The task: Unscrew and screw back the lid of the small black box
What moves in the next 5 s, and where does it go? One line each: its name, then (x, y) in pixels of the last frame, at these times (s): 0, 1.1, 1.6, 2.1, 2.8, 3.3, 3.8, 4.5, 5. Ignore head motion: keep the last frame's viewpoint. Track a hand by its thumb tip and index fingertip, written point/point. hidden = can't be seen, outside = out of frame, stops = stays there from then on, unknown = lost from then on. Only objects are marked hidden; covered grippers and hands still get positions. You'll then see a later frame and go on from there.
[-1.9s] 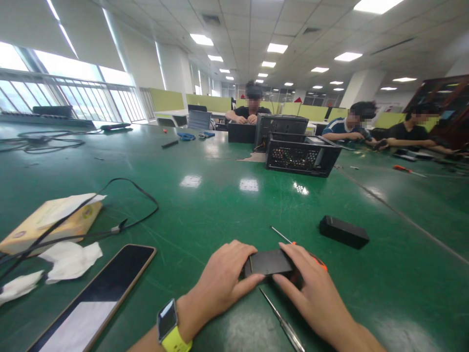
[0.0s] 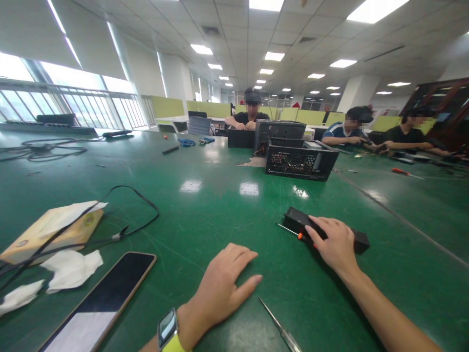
small black box: (353, 239) (342, 234) (341, 223) (260, 269) stops
black box lid: (356, 235) (344, 228) (342, 220) (261, 265) (261, 264) (260, 263) (260, 263) (260, 264) (257, 265)
orange and black screwdriver: (303, 238) (303, 238) (303, 238) (303, 238) (324, 241) (324, 237) (314, 241) (301, 233) (304, 243)
right hand: (309, 227)/(309, 218) (343, 236)/(341, 225) (351, 237)/(349, 222) (310, 257)/(302, 246) (353, 234)/(345, 234) (352, 229)/(341, 224) (342, 234)/(334, 225) (308, 218)/(317, 223) (311, 220)/(316, 237)

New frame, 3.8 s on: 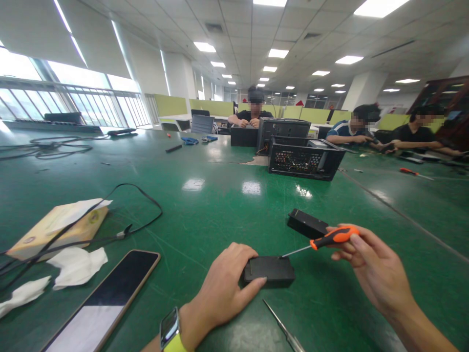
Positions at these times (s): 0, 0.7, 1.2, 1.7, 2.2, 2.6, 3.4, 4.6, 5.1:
orange and black screwdriver: (321, 242) (308, 234) (312, 245) (306, 254) (299, 250) (306, 260) (305, 260) (314, 258) (314, 258)
clear-handled tester screwdriver: (287, 332) (287, 332) (287, 332) (287, 332) (287, 332) (287, 332) (287, 332) (307, 315) (297, 319)
right hand: (351, 236)/(342, 227) (316, 220)/(325, 224) (319, 221)/(324, 239) (310, 226)/(317, 246) (315, 244)/(304, 231) (316, 249)/(308, 236) (316, 251)/(309, 233) (318, 340)/(345, 349) unknown

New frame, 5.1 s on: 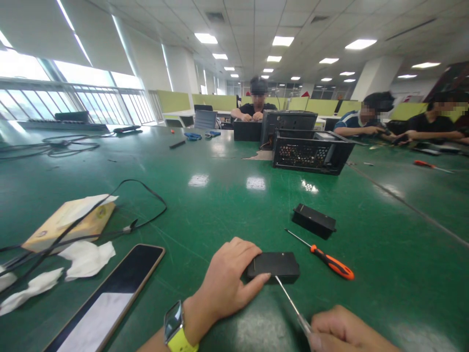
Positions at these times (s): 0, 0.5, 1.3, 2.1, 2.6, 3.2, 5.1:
clear-handled tester screwdriver: (302, 317) (292, 321) (294, 349) (294, 349) (295, 334) (291, 324) (222, 344)
left hand: (270, 276)/(266, 260) (268, 273)/(265, 259) (265, 268)/(264, 255) (264, 274)/(262, 257) (260, 277)/(264, 257) (257, 278)/(264, 259) (256, 280)/(260, 256)

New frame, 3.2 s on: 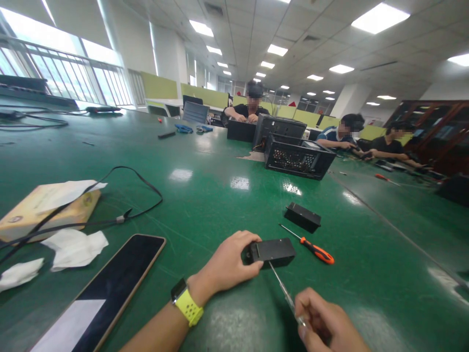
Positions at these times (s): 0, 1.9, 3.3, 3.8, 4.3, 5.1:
black box lid: (274, 249) (273, 249) (272, 249) (273, 248) (278, 268) (296, 259)
clear-handled tester screwdriver: (289, 298) (247, 308) (276, 288) (278, 300) (272, 301) (271, 282)
left hand: (259, 264)/(265, 247) (257, 265)/(260, 245) (255, 265)/(260, 246) (256, 266)/(259, 244) (255, 267)/(258, 240) (257, 263)/(263, 248)
right hand: (292, 332)/(303, 328) outside (286, 325)/(264, 314) unknown

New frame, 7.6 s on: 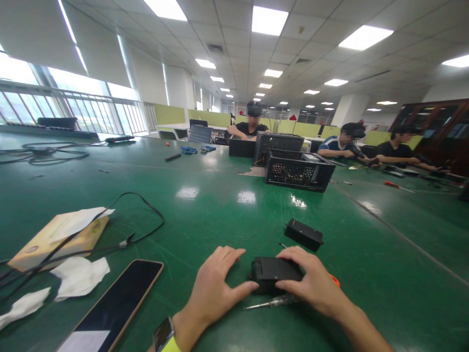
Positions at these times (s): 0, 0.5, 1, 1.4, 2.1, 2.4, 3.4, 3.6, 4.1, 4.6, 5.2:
small black box: (303, 235) (303, 235) (303, 235) (303, 235) (257, 268) (256, 268) (262, 279) stops
small black box: (277, 275) (366, 251) (365, 250) (362, 254) stops
black box lid: (279, 269) (368, 246) (367, 246) (364, 249) stops
orange and black screwdriver: (333, 279) (333, 279) (333, 279) (333, 279) (333, 279) (312, 261) (314, 256) (300, 239) (294, 238) (291, 252) (286, 253)
left hand: (256, 285)/(248, 254) (250, 272)/(245, 258) (246, 272)/(245, 258) (252, 273)/(248, 259) (253, 278)/(252, 254) (254, 276)/(250, 259) (259, 284)/(258, 268) (259, 285)/(258, 269) stops
right hand: (278, 282)/(276, 263) (362, 252)/(370, 249) (362, 250)/(363, 244) (335, 243)/(339, 230) (284, 278)/(280, 249) (314, 265)/(312, 264) (316, 251)/(310, 260) (302, 237)/(293, 236) (298, 232)/(293, 218) (292, 229)/(302, 246) (287, 232)/(296, 247)

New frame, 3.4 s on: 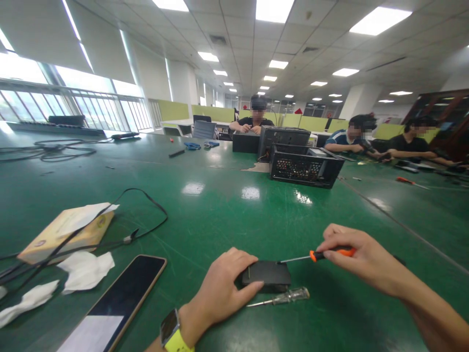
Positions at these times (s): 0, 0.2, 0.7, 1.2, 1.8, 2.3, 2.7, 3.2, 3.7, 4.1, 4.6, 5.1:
orange and black screwdriver: (321, 255) (306, 238) (300, 237) (297, 252) (291, 253) (292, 255) (293, 254) (301, 254) (314, 263) (313, 267) stops
clear-handled tester screwdriver: (279, 299) (279, 299) (279, 299) (279, 299) (279, 299) (279, 299) (279, 299) (279, 299) (279, 299) (289, 315) (327, 290) (330, 284)
right hand: (322, 250)/(316, 259) (307, 235)/(298, 234) (304, 230)/(299, 215) (298, 227)/(308, 245) (292, 230)/(301, 246) (293, 232)/(304, 249) (290, 232)/(301, 249) (306, 239)/(307, 245) (319, 269)/(317, 261) (314, 310)/(313, 315) (354, 302)/(353, 306) (353, 300)/(358, 310)

